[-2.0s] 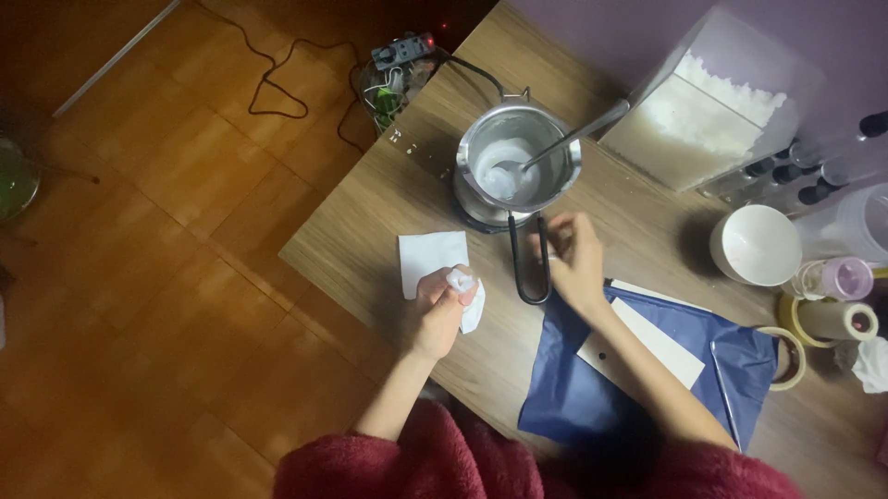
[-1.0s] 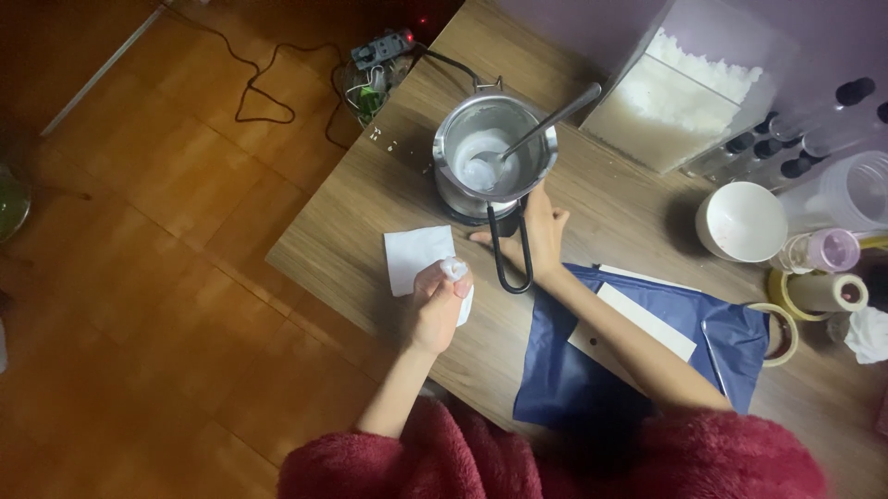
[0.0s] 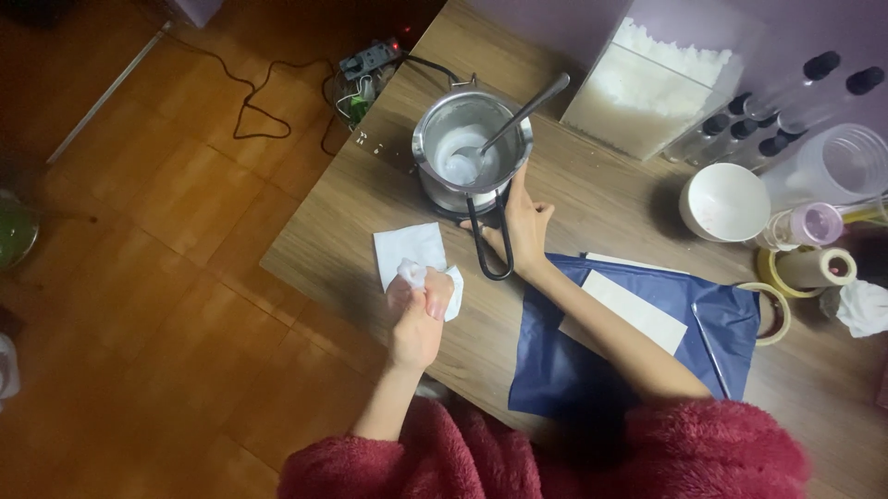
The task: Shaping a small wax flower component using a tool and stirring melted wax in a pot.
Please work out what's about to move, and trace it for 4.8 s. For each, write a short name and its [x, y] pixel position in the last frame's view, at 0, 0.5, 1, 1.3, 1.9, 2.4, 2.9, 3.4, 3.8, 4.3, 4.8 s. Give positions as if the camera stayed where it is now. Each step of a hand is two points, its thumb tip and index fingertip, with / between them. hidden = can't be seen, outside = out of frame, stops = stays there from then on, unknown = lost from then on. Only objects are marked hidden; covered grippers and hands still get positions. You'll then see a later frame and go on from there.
small white wax flower on a stem: [412, 273] [399, 306] [396, 301] [493, 304] [778, 309] [806, 354] [820, 381] [807, 382] [809, 406] [799, 404] [794, 321]
left hand: [420, 286]/[430, 305] [408, 317]/[420, 332] [405, 317]/[414, 329] [485, 318]/[489, 327] [740, 307]/[742, 317] [839, 375]/[828, 318] [842, 391]/[833, 345] [827, 365]/[843, 347] [839, 405]/[848, 373] [841, 402]/[839, 371] [815, 341]/[785, 323]
right hand: [463, 224]/[526, 155] [455, 232]/[524, 161] [473, 226]/[531, 156] [532, 226]/[565, 174] [768, 336]/[775, 307] [807, 362]/[774, 325] [791, 382]/[756, 351] [787, 365]/[766, 345] [793, 390]/[773, 364] [781, 391]/[755, 364] [811, 346]/[791, 318]

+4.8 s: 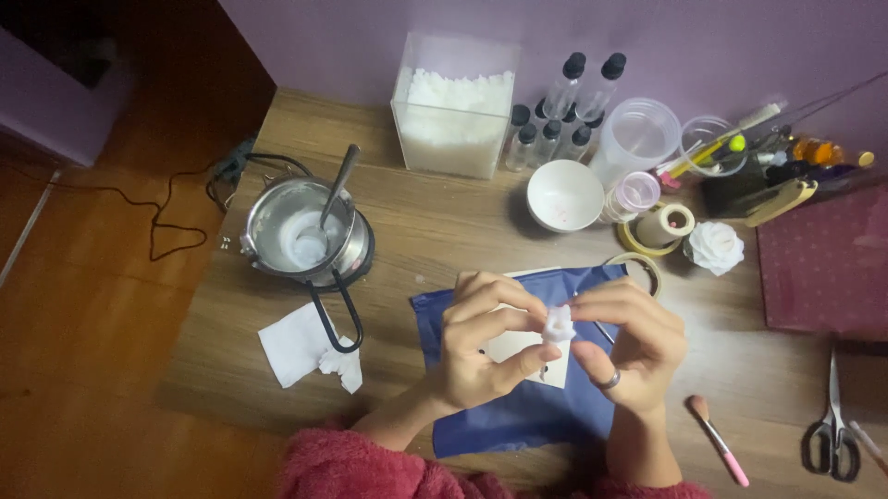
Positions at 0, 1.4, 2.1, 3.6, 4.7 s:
small white wax flower on a stem: [558, 326] [574, 314] [590, 339] [576, 355] [522, 249]
left hand: [562, 346]/[549, 331] [568, 350]/[564, 340] [577, 357]/[573, 334] [574, 361]/[568, 352] [523, 278]/[540, 262]
right hand: [575, 345]/[571, 317] [578, 355]/[559, 325] [578, 357]/[558, 330] [576, 379]/[546, 339] [605, 336]/[615, 334]

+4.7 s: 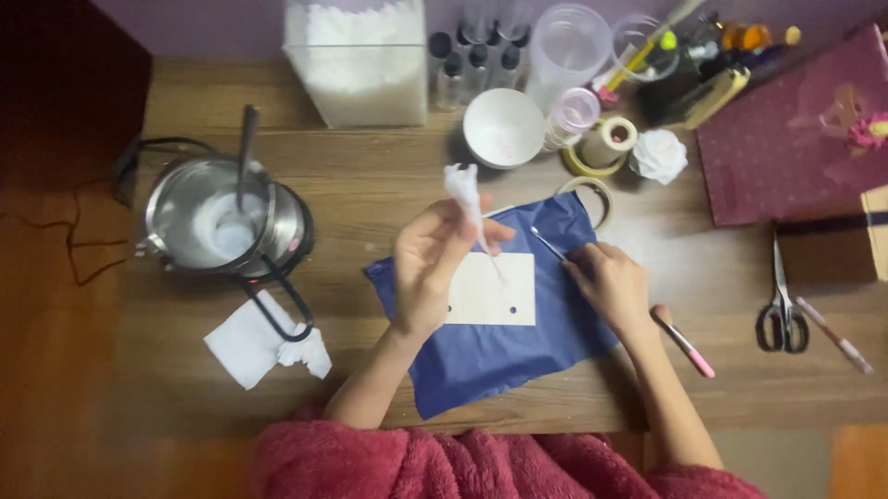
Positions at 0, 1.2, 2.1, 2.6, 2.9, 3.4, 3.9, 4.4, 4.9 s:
small white wax flower on a stem: [465, 191] [494, 258] [509, 284] [501, 289] [504, 291] [504, 294] [492, 291] [473, 285] [424, 233]
thin metal sculpting tool: [563, 258] [595, 246] [578, 267] [570, 272] [570, 271] [568, 274] [575, 278] [553, 278] [481, 283]
left hand: [471, 223]/[487, 202] [483, 280]/[485, 257] [494, 299]/[500, 271] [484, 307]/[493, 276] [485, 307]/[497, 277] [486, 309]/[497, 279] [476, 296]/[495, 264] [445, 283]/[505, 278] [420, 258]/[480, 250]
right hand: [568, 266]/[578, 262] [599, 251]/[593, 228] [588, 269]/[581, 246] [579, 271]/[573, 250] [576, 271]/[572, 250] [575, 276]/[571, 252] [586, 284]/[566, 258] [561, 276]/[555, 259] [484, 287]/[487, 281]

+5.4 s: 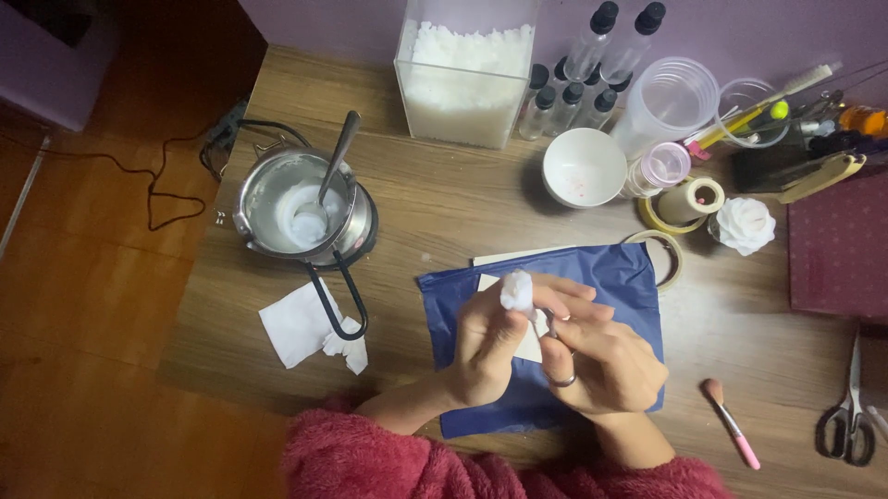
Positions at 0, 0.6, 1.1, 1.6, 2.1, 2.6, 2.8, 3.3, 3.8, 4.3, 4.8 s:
small white wax flower on a stem: [516, 291] [531, 312] [536, 332] [532, 334] [528, 333] [521, 331] [518, 332] [510, 333] [504, 334] [500, 334] [497, 332]
thin metal sculpting tool: [552, 330] [555, 337] [560, 350] [559, 351] [554, 352] [546, 351] [545, 350] [538, 350] [535, 352] stops
left hand: [512, 315]/[563, 319] [533, 331]/[578, 327] [543, 353]/[580, 351] [543, 351]/[581, 357] [535, 349]/[578, 357] [532, 350]/[572, 356] [528, 352]/[573, 357] [527, 350]/[566, 349] [522, 351]/[563, 354] [520, 351]/[563, 351] [515, 348]/[560, 346]
right hand: [554, 344]/[565, 328] [559, 352]/[567, 332] [562, 357]/[563, 340] [559, 360]/[585, 366] [556, 364]/[569, 359] [550, 362]/[562, 356] [551, 362]/[558, 354] [543, 360]/[553, 353] [541, 365]/[550, 355] [540, 365]/[546, 356] [537, 360]/[543, 350]

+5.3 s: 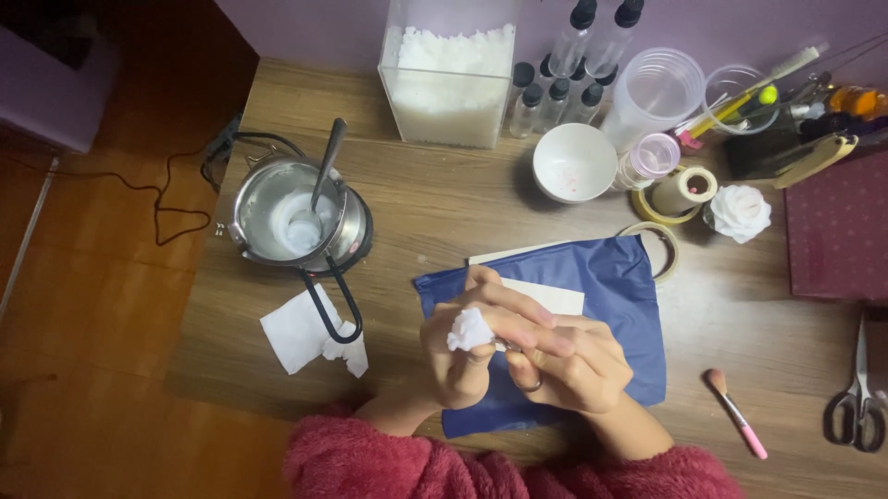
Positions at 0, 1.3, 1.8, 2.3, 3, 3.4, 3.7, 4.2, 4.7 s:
small white wax flower on a stem: [470, 330] [496, 310] [496, 315] [488, 291] [489, 284] [494, 308] [477, 319] [475, 324] [472, 333]
thin metal sculpting tool: [512, 348] [530, 336] [529, 340] [523, 319] [522, 316] [524, 335] [509, 342] [519, 350] [512, 361]
left hand: [489, 343]/[543, 348] [515, 328]/[538, 303] [519, 335]/[540, 323] [511, 310]/[535, 295] [510, 298]/[526, 295] [513, 322]/[521, 331] [495, 334]/[512, 338] [493, 341]/[511, 347] [497, 357]/[514, 319]
right hand: [517, 358]/[529, 351] [533, 345]/[544, 339] [531, 346]/[542, 336] [526, 325]/[531, 322] [525, 322]/[529, 321] [524, 346]/[530, 342] [506, 351]/[515, 350] [519, 361]/[521, 356] [520, 368]/[521, 360]

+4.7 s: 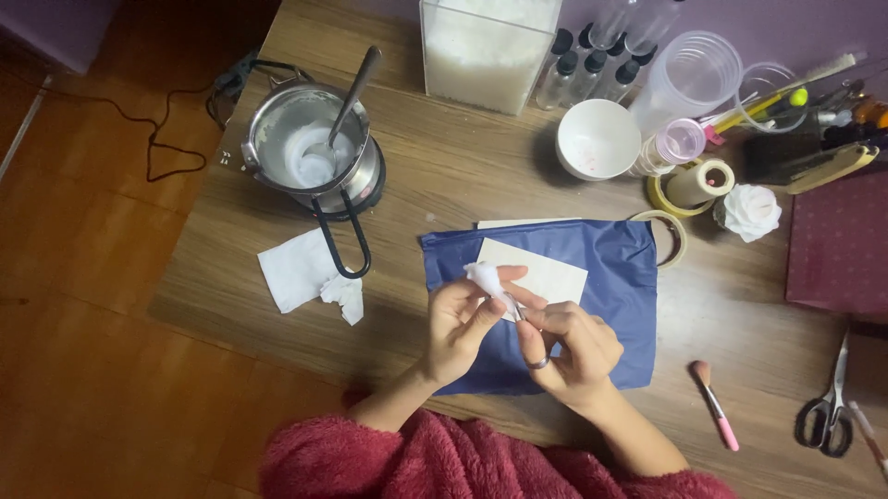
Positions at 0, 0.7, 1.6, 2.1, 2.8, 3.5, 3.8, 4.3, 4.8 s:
small white wax flower on a stem: [486, 279] [540, 242] [527, 255] [525, 257] [526, 262] [524, 257] [522, 256] [520, 256] [516, 250]
thin metal sculpting tool: [519, 315] [552, 273] [539, 278] [539, 284] [538, 285] [534, 287] stops
left hand: [510, 302]/[528, 272] [550, 256]/[560, 262] [541, 261]/[546, 281] [545, 262]/[553, 278] [544, 270]/[545, 286] [547, 265]/[550, 283] [540, 265]/[551, 274] [531, 264]/[545, 274] [521, 258]/[545, 263]
right hand: [526, 322]/[528, 315] [550, 279]/[550, 282] [537, 283]/[537, 288] [538, 293]/[543, 292] [537, 289]/[540, 291] [534, 295]/[538, 297] stops

